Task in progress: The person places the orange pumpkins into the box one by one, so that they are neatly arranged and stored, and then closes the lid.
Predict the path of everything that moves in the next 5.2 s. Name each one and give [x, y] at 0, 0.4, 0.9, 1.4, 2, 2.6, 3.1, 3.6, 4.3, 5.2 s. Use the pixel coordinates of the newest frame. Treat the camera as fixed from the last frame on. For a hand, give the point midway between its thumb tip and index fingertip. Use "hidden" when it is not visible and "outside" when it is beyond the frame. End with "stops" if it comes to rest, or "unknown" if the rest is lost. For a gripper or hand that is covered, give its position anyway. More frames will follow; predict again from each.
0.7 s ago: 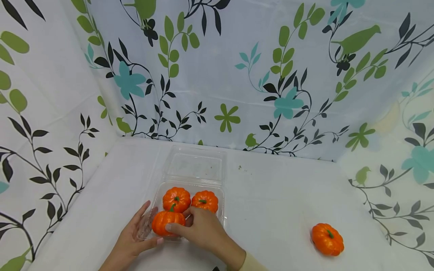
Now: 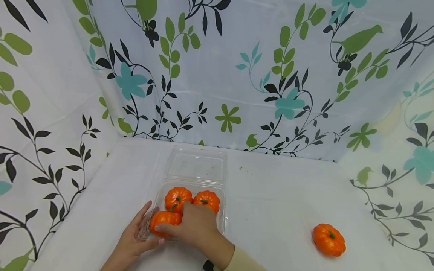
right hand: [169, 220] [168, 216] [170, 223] [173, 224] [175, 221] [214, 207] [256, 201] [297, 207] [334, 220] [327, 234]

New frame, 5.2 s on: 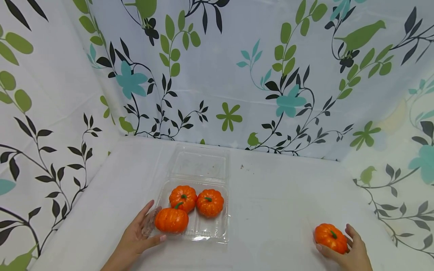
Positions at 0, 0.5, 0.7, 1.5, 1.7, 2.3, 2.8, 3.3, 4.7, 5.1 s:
small orange pumpkin: [331, 239] [330, 239] [329, 239] [312, 231] [306, 230] [285, 226] [265, 226] [245, 227] [212, 219] [211, 220]
right hand: [329, 233] [326, 236] [324, 236] [306, 226] [300, 225] [284, 221] [264, 222] [245, 221] [216, 212] [215, 213]

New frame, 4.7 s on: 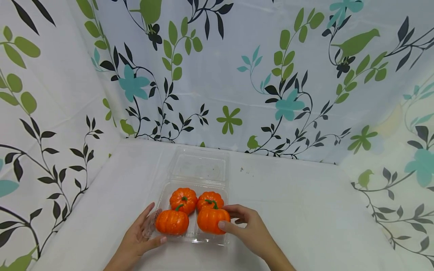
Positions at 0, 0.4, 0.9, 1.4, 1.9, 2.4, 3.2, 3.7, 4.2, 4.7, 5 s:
small orange pumpkin: [214, 220] [212, 221] [209, 224] [207, 225] stops
left hand: [158, 216] [158, 216] [158, 216] [158, 216] [159, 216] [158, 216] [158, 216] [158, 216] [137, 184] [129, 141] [136, 136]
right hand: [217, 214] [216, 214] [211, 217] [209, 219] [207, 220] [207, 219] [209, 221] [216, 216] [229, 196] [250, 162] [257, 148]

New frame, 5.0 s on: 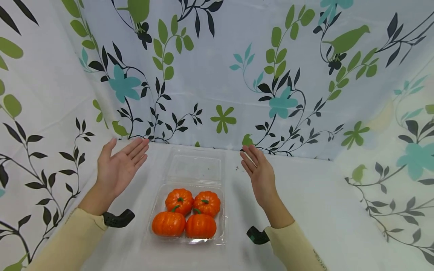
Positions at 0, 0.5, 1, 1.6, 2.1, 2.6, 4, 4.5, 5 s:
clear plastic clamshell box: [191, 199] [191, 199] [191, 199] [191, 199] [190, 198] [190, 195] [185, 210] [185, 213] [187, 214]
left hand: [127, 138] [134, 146] [140, 155] unknown
right hand: [251, 147] [247, 152] [242, 162] unknown

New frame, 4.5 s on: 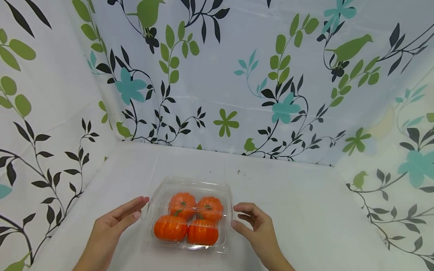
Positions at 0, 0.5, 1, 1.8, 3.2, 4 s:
left hand: [140, 202] [145, 214] [145, 229] [145, 230] [146, 231] [133, 203]
right hand: [230, 214] [228, 219] [224, 230] [222, 245] [222, 245] [229, 228]

